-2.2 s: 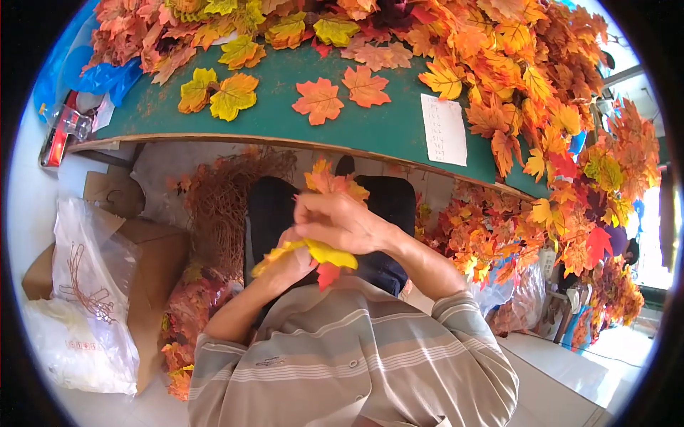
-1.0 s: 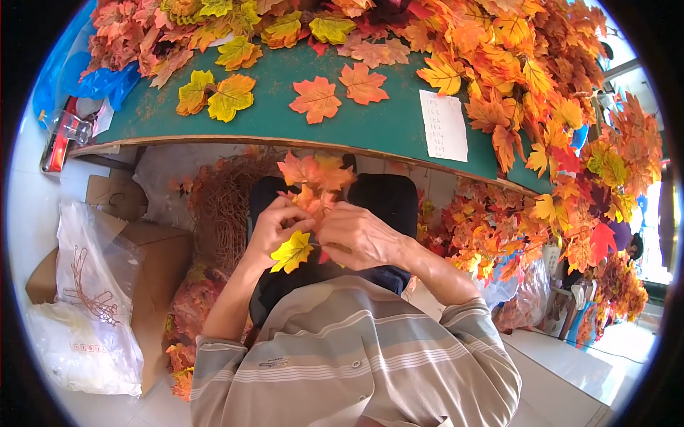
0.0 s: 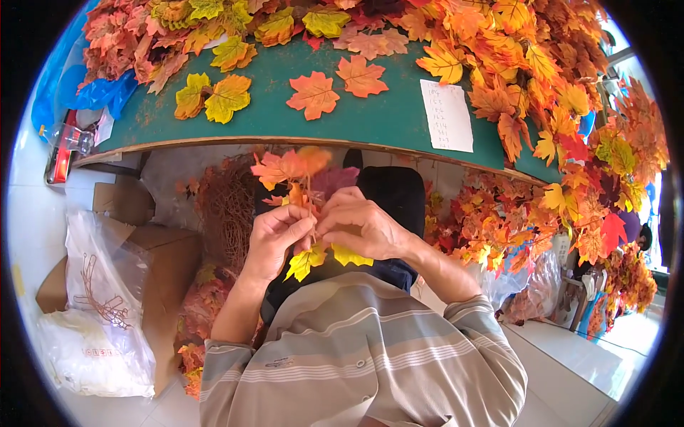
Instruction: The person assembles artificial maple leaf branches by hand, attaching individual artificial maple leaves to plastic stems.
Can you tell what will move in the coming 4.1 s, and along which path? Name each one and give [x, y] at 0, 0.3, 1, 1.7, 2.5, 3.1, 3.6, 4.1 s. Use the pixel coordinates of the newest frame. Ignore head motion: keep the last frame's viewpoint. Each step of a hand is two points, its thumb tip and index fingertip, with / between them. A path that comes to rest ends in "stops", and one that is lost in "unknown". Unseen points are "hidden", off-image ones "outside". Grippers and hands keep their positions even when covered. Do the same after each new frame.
artificial maple leaf branch: [305, 184] [307, 184] [310, 186] [311, 185] [317, 188] [333, 195] [340, 204] [341, 190]
yellow maple leaf pair: [324, 258] [325, 261] [324, 266] [332, 263] [340, 255] [354, 227] [350, 240] [341, 205]
left hand: [307, 220]/[312, 221] [311, 224]/[313, 222] [308, 229]/[309, 225] [311, 224]/[313, 227] [318, 212]/[321, 205] [307, 224]/[325, 223] [320, 243]/[334, 249] [310, 218]/[316, 222]
right hand: [329, 239]/[324, 233] [331, 239]/[327, 233] [330, 242]/[324, 235] [327, 231]/[324, 229] [332, 221]/[329, 223] [355, 192]/[352, 195] [352, 212]/[347, 216] [374, 172]/[372, 159]

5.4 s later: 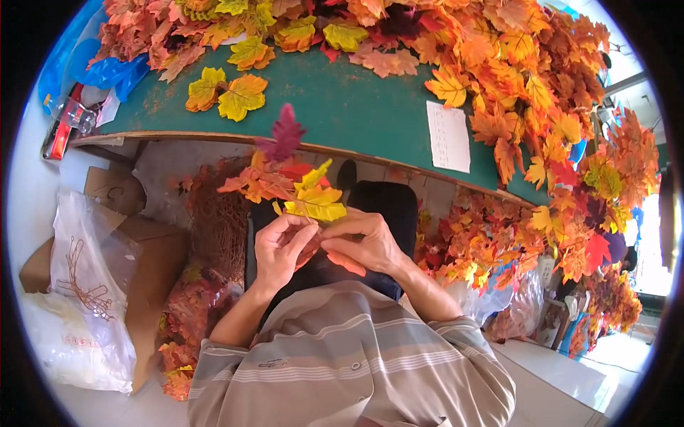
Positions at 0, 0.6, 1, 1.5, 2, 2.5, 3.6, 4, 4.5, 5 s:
artificial maple leaf branch: [286, 181] [286, 186] [286, 186] [287, 188] [323, 197] [332, 200] [318, 198] [308, 191] stops
yellow maple leaf pair: [314, 196] [315, 195] [316, 195] [320, 197] [345, 186] hidden hidden hidden hidden hidden
salmon-orange maple leaf pair: [338, 257] [337, 256] [337, 257] [338, 258] [355, 220] [322, 194] [288, 202] [283, 195] stops
left hand: [310, 228]/[310, 226] [313, 230]/[312, 228] [317, 229]/[315, 227] [320, 233]/[316, 230] [320, 232]/[325, 225] [309, 220]/[318, 222] [295, 211]/[305, 210] [293, 205]/[301, 205] [292, 207]/[302, 207] [296, 210]/[304, 210]
right hand: [329, 242]/[327, 233] [332, 242]/[329, 233] [332, 242]/[330, 235] [330, 241]/[328, 234] [363, 196]/[342, 197] [348, 218]/[336, 217] outside outside outside outside

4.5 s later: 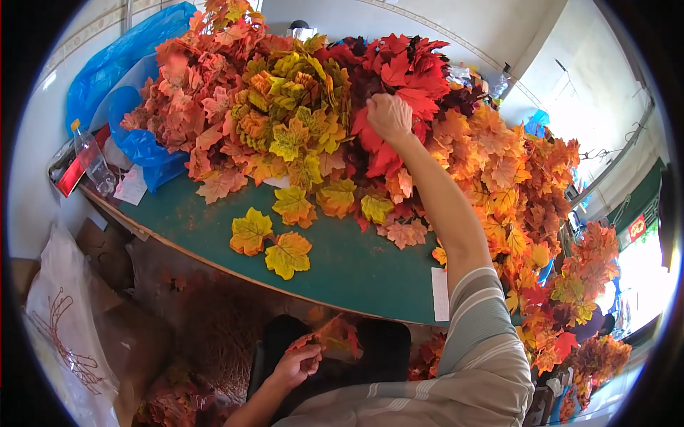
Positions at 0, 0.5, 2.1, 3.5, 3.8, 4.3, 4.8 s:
artificial maple leaf branch: [329, 334] [329, 336] [343, 349] stops
salmon-orange maple leaf pair: [307, 338] [309, 339] [339, 354] hidden hidden hidden hidden
red maple leaf: [369, 126] [372, 121] [380, 392] [353, 348] [347, 355] [345, 355] [351, 357]
left hand: [314, 347]/[321, 346] [317, 349]/[324, 349] [349, 368]/[349, 358] [334, 361]/[330, 362] [326, 358]/[325, 358] [325, 361]/[328, 361] [330, 365]/[333, 364]
right hand: [367, 101]/[375, 103] [385, 79]/[388, 79] [365, 372]/[360, 363] [370, 355]/[360, 352] [418, 266]/[419, 260] [410, 216]/[411, 215] [418, 211]/[418, 212]

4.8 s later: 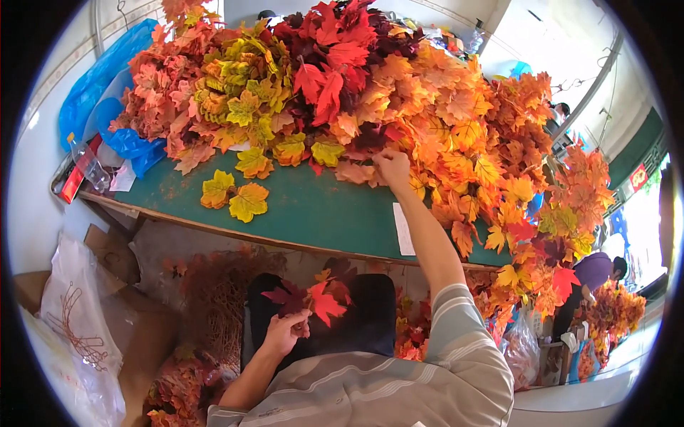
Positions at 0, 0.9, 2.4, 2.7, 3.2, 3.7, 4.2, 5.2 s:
artificial maple leaf branch: [315, 295] [308, 281] [319, 294] [316, 289] [315, 286] [324, 283] [332, 272] [315, 283]
yellow maple leaf pair: hidden [343, 281] [345, 287] [342, 283] [343, 278] [352, 268] hidden hidden
red maple leaf: [324, 303] [318, 278] [337, 302] [326, 295] [321, 283] [329, 278] [357, 258] [333, 271]
dusty pink maple leaf pair: [360, 171] [333, 333] [336, 333] [336, 334] [335, 327] [337, 312] [339, 323] [322, 321]
left hand: [302, 312]/[308, 312] [306, 304]/[311, 303] [315, 311]/[320, 309] [313, 309]/[319, 307] [313, 303]/[320, 301] [318, 316]/[325, 317] [311, 309]/[323, 310] [313, 308]/[324, 318]
right hand: [375, 154]/[377, 155] [326, 318]/[325, 315] [327, 319]/[327, 317] [326, 316]/[325, 316] [326, 306]/[325, 305] [336, 293]/[334, 296] [336, 292]/[333, 296] [326, 288]/[326, 296]

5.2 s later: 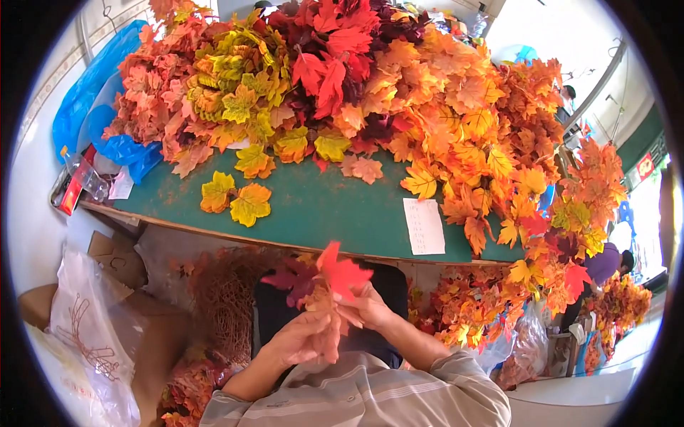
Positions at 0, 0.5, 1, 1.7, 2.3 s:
artificial maple leaf branch: [323, 286] [325, 292] [318, 286] [299, 281] [298, 281]
red maple leaf: [342, 273] [341, 281] [331, 283] [302, 263] [301, 264]
dusty pink maple leaf pair: [331, 326] [330, 316] [327, 307] hidden hidden
left hand: [322, 313]/[334, 323] [322, 316]/[328, 317] [309, 305]/[315, 307] [291, 299]/[300, 299] [291, 301]/[302, 299]
right hand: [335, 291]/[335, 299] [353, 291]/[351, 281] [326, 232]/[324, 222] [178, 87]/[172, 75] [172, 107]/[191, 97]

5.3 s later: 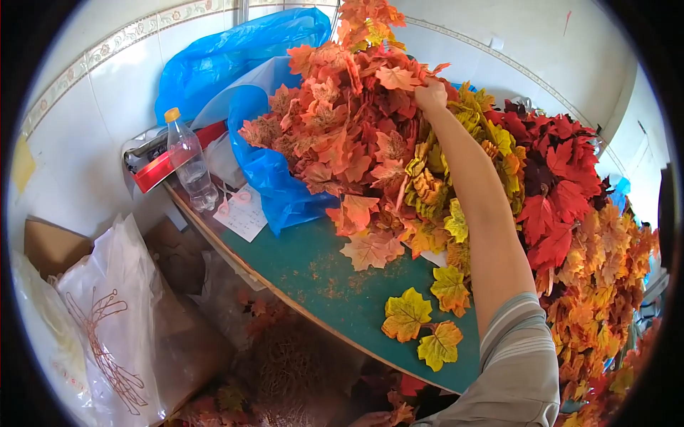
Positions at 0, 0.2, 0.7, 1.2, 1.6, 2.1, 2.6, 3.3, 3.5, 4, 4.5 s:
artificial maple leaf branch: hidden hidden [403, 395] [405, 394] [409, 396] [407, 397] [408, 398] [408, 398] [412, 399] [430, 415] [438, 425]
red maple leaf: hidden hidden [412, 380] [415, 380] [420, 382] [420, 384] [420, 384] [410, 380] [412, 381] [440, 395] [448, 401]
bunch of salmon-orange maple leaves: [404, 85] [414, 68] [458, 44] [542, 72] [547, 267] [486, 310] [499, 319] stops
salmon-orange maple leaf pair: hidden hidden hidden hidden hidden hidden hidden [532, 338] [557, 331] outside outside
right hand: [410, 86]/[416, 78] [424, 73]/[432, 64] [468, 49]/[471, 45] [559, 89]/[551, 80] [558, 275]/[553, 259] [512, 311]/[509, 303] [533, 307]/[534, 301] [548, 335]/[549, 331] [569, 339]/[569, 338] outside outside

